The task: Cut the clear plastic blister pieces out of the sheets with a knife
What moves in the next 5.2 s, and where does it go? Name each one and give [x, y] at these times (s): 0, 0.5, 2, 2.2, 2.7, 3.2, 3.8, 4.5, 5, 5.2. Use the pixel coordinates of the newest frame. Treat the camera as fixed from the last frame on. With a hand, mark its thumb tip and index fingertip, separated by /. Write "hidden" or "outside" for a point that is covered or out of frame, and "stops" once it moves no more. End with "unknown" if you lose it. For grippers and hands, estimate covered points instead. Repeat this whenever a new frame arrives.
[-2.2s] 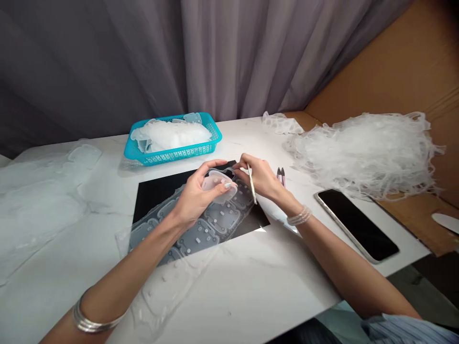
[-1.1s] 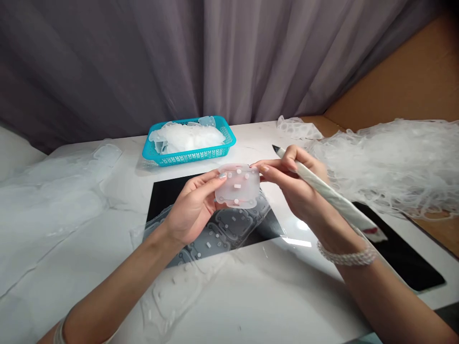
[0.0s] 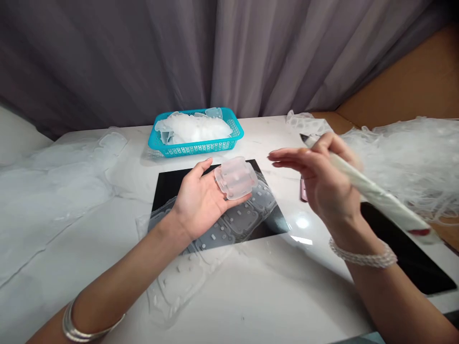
white craft knife: [366, 187] [387, 160] [295, 222] [284, 233] [289, 219] [432, 158] [297, 180] [309, 173] [315, 179] [314, 190]
clear plastic blister sheet: [202, 239] [202, 239] [199, 229] [198, 227] [191, 223] [193, 230] [199, 226] stops
clear plastic blister piece: [262, 197] [262, 197] [262, 197] [262, 197] [268, 188] [317, 154] [242, 199] [225, 208] [192, 114] hidden
right hand: [296, 148]/[317, 164] [344, 122]/[331, 130] [259, 204]/[259, 213] [254, 205]/[249, 209] [268, 194]/[254, 190] [356, 142]/[351, 132] [274, 172]/[264, 167] [316, 151]/[291, 161] [302, 155]/[280, 169] [270, 172]/[264, 178]

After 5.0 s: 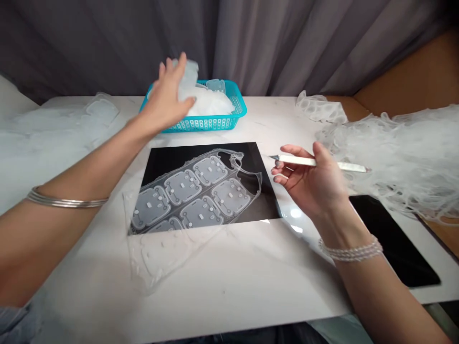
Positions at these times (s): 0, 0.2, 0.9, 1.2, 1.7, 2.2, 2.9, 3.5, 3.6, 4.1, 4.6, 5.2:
white craft knife: [319, 163] [316, 175] [299, 169] [322, 165] [292, 213] [245, 215] [252, 186] [228, 181] [227, 181] [221, 182] [218, 202] [239, 183]
clear plastic blister sheet: [190, 205] [190, 205] [193, 204] [194, 202] [195, 209] [196, 203] [199, 193] [185, 203] [184, 203] [182, 201] [180, 202] [185, 196]
clear plastic blister piece: [210, 170] [210, 170] [210, 170] [210, 170] [210, 170] [210, 170] [210, 170] [210, 170] [210, 170] [210, 170] [210, 170] [210, 161]
left hand: [193, 94]/[184, 55] [209, 172]/[220, 143] [232, 229]/[243, 203] [232, 221]/[241, 194] [198, 201]/[206, 180] [194, 203]/[207, 177] [200, 202]/[206, 175] [199, 199]/[205, 179] [199, 200]/[204, 179] [199, 200]/[204, 179] [197, 200]/[202, 180] [195, 200]/[201, 176]
right hand: [309, 135]/[282, 151] [268, 152]/[262, 159] [268, 150]/[266, 155] [285, 141]/[287, 140] [243, 191]/[240, 193] [221, 199]/[219, 205] [229, 184]/[223, 183] [201, 170]/[200, 175] [200, 170]/[200, 175] [197, 167]/[196, 175] [202, 176]/[199, 186] [216, 158]/[205, 155]

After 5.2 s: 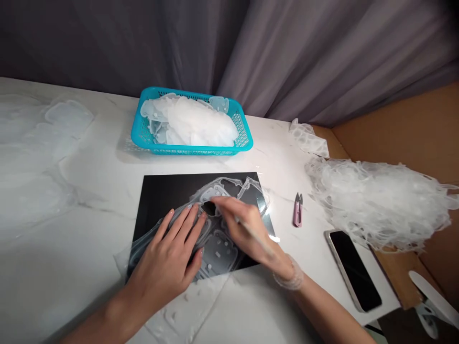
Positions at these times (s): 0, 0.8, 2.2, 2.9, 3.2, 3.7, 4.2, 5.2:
white craft knife: [252, 237] [320, 214] [271, 219] [319, 262] [340, 277] [358, 277] [315, 235] [290, 210]
clear plastic blister sheet: [192, 247] [211, 256] [211, 256] [211, 256] [211, 256] [211, 256] [217, 252] [213, 237]
clear plastic blister piece: [215, 196] [217, 203] [202, 196] [204, 201] [210, 209] [212, 214] hidden hidden
left hand: [200, 245]/[205, 215] [227, 193]/[234, 190] [228, 197]/[222, 200] [228, 195]/[229, 194] [227, 201]/[225, 204] [240, 216]/[241, 220] [232, 222]/[233, 198] [220, 174]/[231, 168]
right hand: [227, 203]/[213, 195] [271, 177]/[242, 179] [235, 202]/[251, 203] [246, 208]/[286, 223] [256, 211]/[303, 243] [263, 226]/[324, 263] unknown

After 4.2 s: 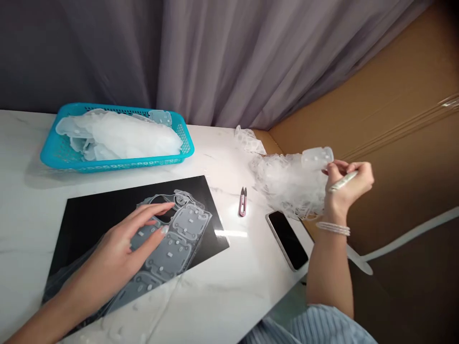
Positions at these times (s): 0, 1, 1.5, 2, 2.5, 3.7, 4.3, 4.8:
white craft knife: [218, 218] [226, 205] [211, 257] [199, 277] [192, 301] [290, 215] [208, 270] [239, 261]
clear plastic blister sheet: [147, 258] [155, 248] [145, 240] [143, 241] [146, 239] [132, 243] [93, 252] [93, 252]
clear plastic blister piece: [169, 256] [169, 256] [169, 256] [169, 256] [169, 256] [247, 198] [143, 261] [122, 277]
left hand: [164, 227]/[170, 204] [160, 184]/[174, 177] [162, 286]/[167, 258] [160, 285]/[167, 258] [159, 286]/[167, 259] [155, 283]/[167, 260] [99, 259]/[150, 236] [94, 246]/[157, 237]

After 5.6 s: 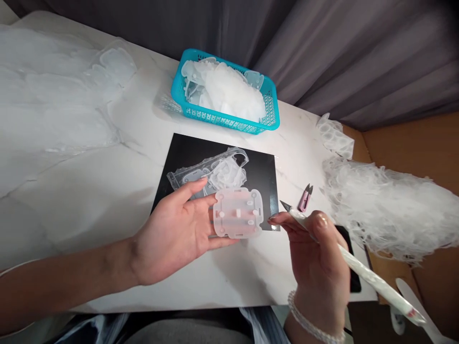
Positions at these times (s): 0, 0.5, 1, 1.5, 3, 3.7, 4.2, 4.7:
white craft knife: [351, 260] [298, 276] [319, 246] [247, 219] [248, 201] [240, 206] [232, 213] [343, 165]
clear plastic blister sheet: [209, 175] [209, 175] [209, 175] [214, 194] [215, 187] [215, 188] [217, 188] [220, 193]
clear plastic blister piece: [238, 212] [243, 199] [207, 58] hidden hidden hidden hidden hidden
clear plastic blister piece: [223, 168] [223, 168] [223, 168] [223, 168] [223, 168] [223, 168] [222, 164] [289, 149]
left hand: [208, 179]/[250, 197] [208, 180]/[234, 192] [206, 75]/[209, 49] [209, 153]/[219, 138] [206, 197]/[216, 182] [208, 198]/[214, 181] [207, 197]/[212, 181] [208, 196]/[216, 180]
right hand: [308, 215]/[306, 238] [245, 226]/[271, 250] [316, 215]/[291, 208] [228, 191]/[234, 199] [219, 180]/[214, 180] [219, 182]/[212, 183] [216, 185]/[209, 171] [313, 153]/[299, 148]

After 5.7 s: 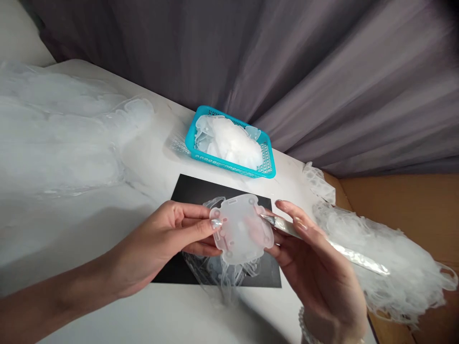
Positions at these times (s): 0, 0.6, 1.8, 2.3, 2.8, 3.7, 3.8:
white craft knife: [326, 245] [351, 258] [316, 177] [231, 277] [312, 211] [264, 322] [255, 318]
clear plastic blister sheet: [222, 263] [222, 263] [222, 263] [243, 249] [263, 266] [231, 229] [229, 228]
clear plastic blister piece: [242, 228] [219, 233] [277, 141] hidden hidden hidden hidden
left hand: [222, 219]/[237, 221] [196, 185]/[233, 198] unknown
right hand: [295, 215]/[278, 203] [373, 219]/[292, 209] [294, 145]/[307, 159] [223, 267]/[221, 265] [308, 194]/[313, 201] [228, 274]/[221, 268] [223, 274]/[216, 266]

